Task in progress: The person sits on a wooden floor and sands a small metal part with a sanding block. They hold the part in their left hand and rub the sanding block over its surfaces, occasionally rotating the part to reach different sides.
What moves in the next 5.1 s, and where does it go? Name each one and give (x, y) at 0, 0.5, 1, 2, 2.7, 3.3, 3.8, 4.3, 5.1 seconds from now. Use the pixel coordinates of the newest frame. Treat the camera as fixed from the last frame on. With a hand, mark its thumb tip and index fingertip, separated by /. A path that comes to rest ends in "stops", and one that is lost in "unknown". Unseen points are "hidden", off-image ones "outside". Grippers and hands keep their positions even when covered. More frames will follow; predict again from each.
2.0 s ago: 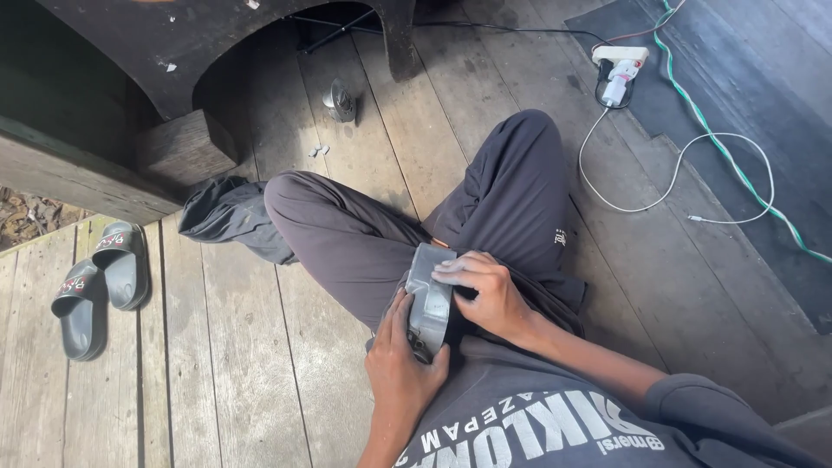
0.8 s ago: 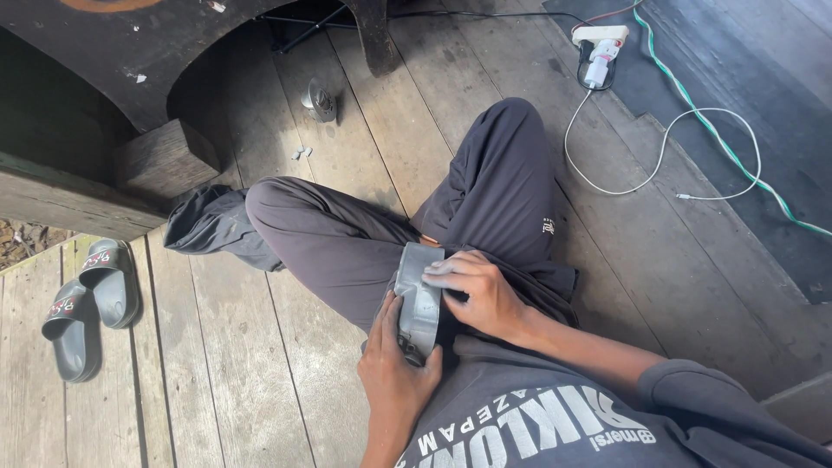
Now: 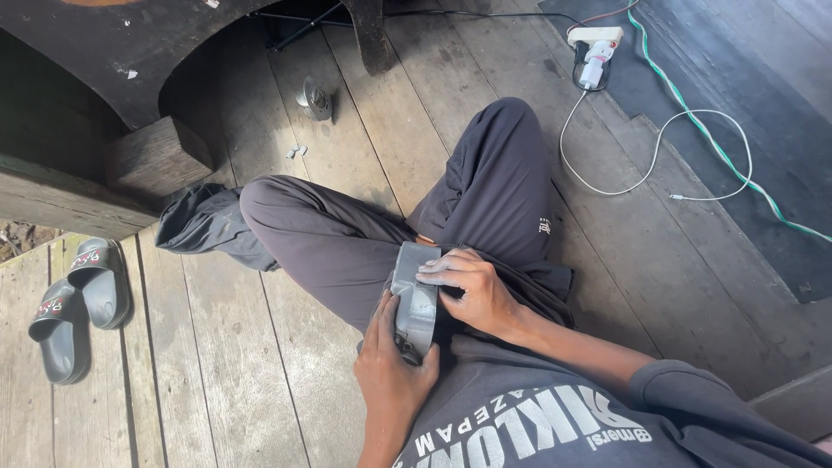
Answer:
small gray sanding piece: (425, 274) (427, 276) (434, 279) (431, 276) (424, 269) (417, 290) (416, 273) (415, 256) (416, 258)
right hand: (436, 282)/(416, 276) (436, 282)/(419, 281) (426, 284)/(427, 285) (428, 282)/(425, 283) (441, 287)/(414, 270) (438, 302)/(410, 299) (424, 285)/(407, 279) (449, 274)/(407, 256) (445, 268)/(408, 261)

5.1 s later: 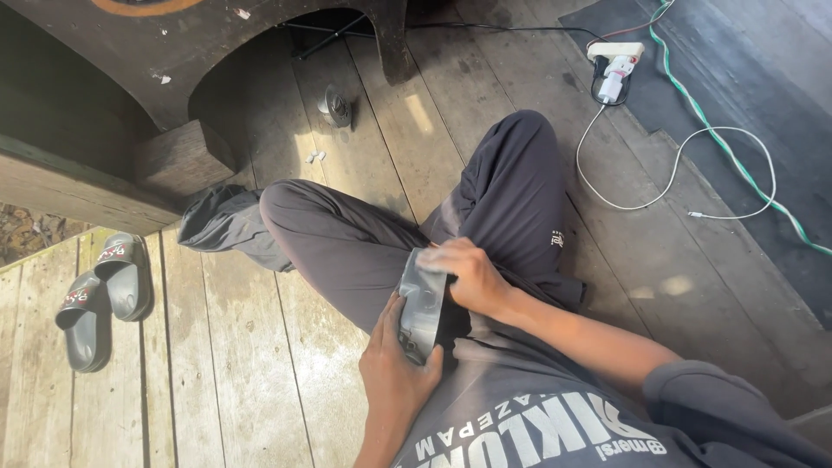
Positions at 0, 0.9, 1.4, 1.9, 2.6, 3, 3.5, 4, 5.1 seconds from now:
small gray sanding piece: (426, 260) (429, 255) (421, 275) (419, 274) (419, 274) (427, 254) (415, 279) (425, 256) (413, 281)
right hand: (455, 272)/(419, 263) (461, 272)/(422, 257) (429, 297)/(412, 282) (426, 299)/(409, 282) (432, 294)/(410, 280) (455, 271)/(419, 254) (426, 294)/(407, 280) (445, 272)/(416, 255) (454, 304)/(407, 287)

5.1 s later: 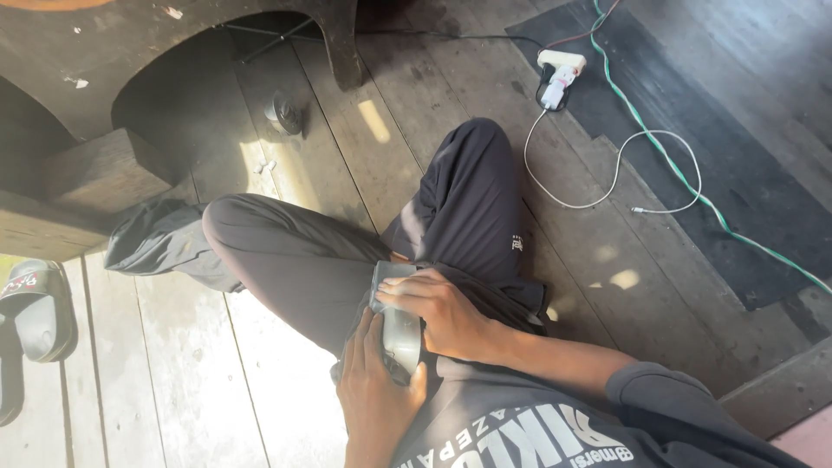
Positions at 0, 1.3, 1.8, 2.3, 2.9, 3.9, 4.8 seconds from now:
small gray sanding piece: (385, 294) (396, 268) (391, 271) (388, 270) (379, 287) (379, 269) (386, 273)
right hand: (427, 313)/(379, 300) (408, 275)/(386, 270) (402, 281)/(383, 271) (395, 282)/(378, 270) (389, 300)/(373, 295) (387, 279)/(372, 269) (382, 297)/(376, 271)

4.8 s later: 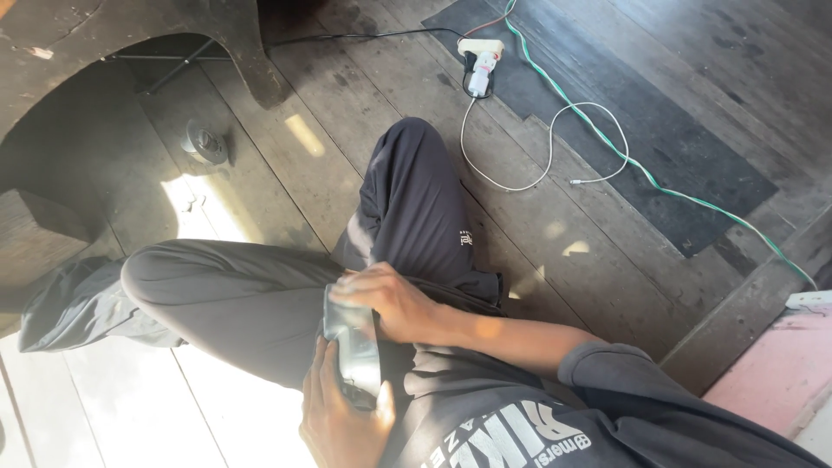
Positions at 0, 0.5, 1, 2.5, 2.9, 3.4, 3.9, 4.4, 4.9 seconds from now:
gray metal tank part: (352, 342) (353, 343) (353, 343) (361, 329) (361, 330) (359, 330) (379, 266) (373, 259) (378, 271)
small gray sanding piece: (339, 294) (349, 321) (351, 330) (359, 280) (349, 287) (348, 286) hidden hidden hidden
left hand: (382, 384)/(331, 343) (384, 373)/(331, 343) (382, 374)/(330, 343) (391, 376)/(340, 334) (391, 368)/(340, 333) (388, 363)/(334, 330) (375, 342)/(356, 322) (383, 381)/(385, 381) (372, 323)/(378, 309)
right hand: (339, 320)/(329, 295) (378, 330)/(343, 334) (379, 333)/(348, 347) (359, 295)/(354, 289) (351, 293)/(348, 298) (347, 309)/(345, 291) (353, 220)/(345, 215) (365, 213)/(407, 223) (350, 230)/(350, 226)

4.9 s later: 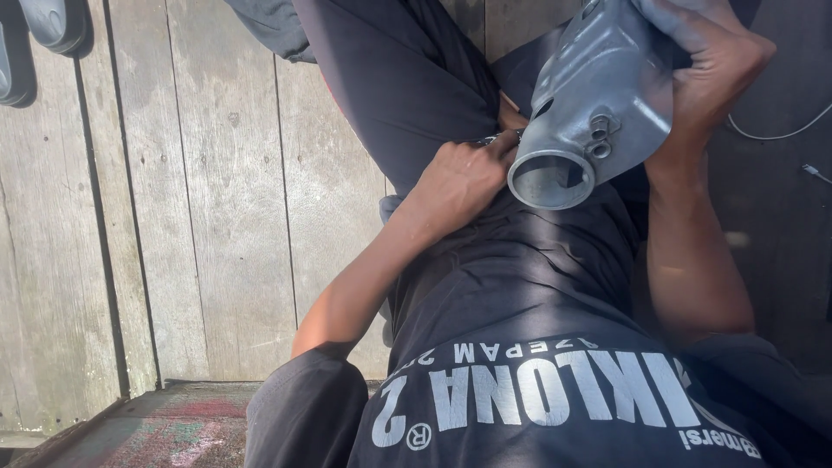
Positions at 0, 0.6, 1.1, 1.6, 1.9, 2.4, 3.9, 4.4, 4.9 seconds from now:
gray metal tank part: (598, 104) (602, 125) (588, 132) (574, 137) (589, 146) (585, 151) (576, 165) (571, 166) (565, 167)
folded banknotes: hidden hidden hidden hidden hidden hidden (439, 182) (404, 227) (368, 175)
left hand: (497, 162)/(511, 151) (448, 161)/(441, 171) (368, 217)/(373, 194) (415, 217)/(423, 193) (392, 189)/(419, 174) (394, 185)/(403, 186) (415, 188)/(416, 193) (365, 255)/(419, 196) (371, 183)/(383, 164)
right hand: (623, 14)/(615, 9) (625, 55)/(639, 27) (609, 59)/(618, 37) (587, 63)/(596, 43) (603, 68)/(616, 50) (599, 75)/(610, 59) (589, 85)/(592, 79) (585, 86)/(588, 79) (575, 93)/(578, 82)

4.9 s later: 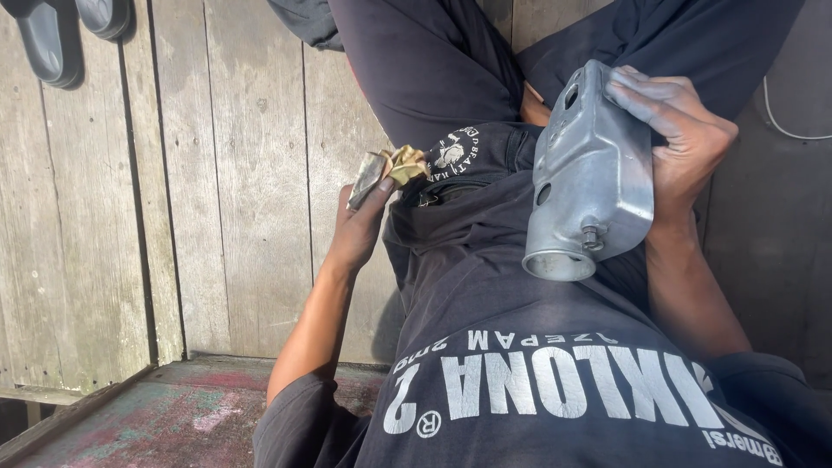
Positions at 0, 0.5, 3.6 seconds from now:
gray metal tank part: (591, 172) (537, 186) (537, 219)
folded banknotes: (390, 172) (415, 70) hidden
left hand: (393, 180)/(406, 162) (431, 82)/(444, 86) outside
right hand: (606, 95)/(610, 84) (582, 139)/(576, 142) (614, 203)/(584, 197)

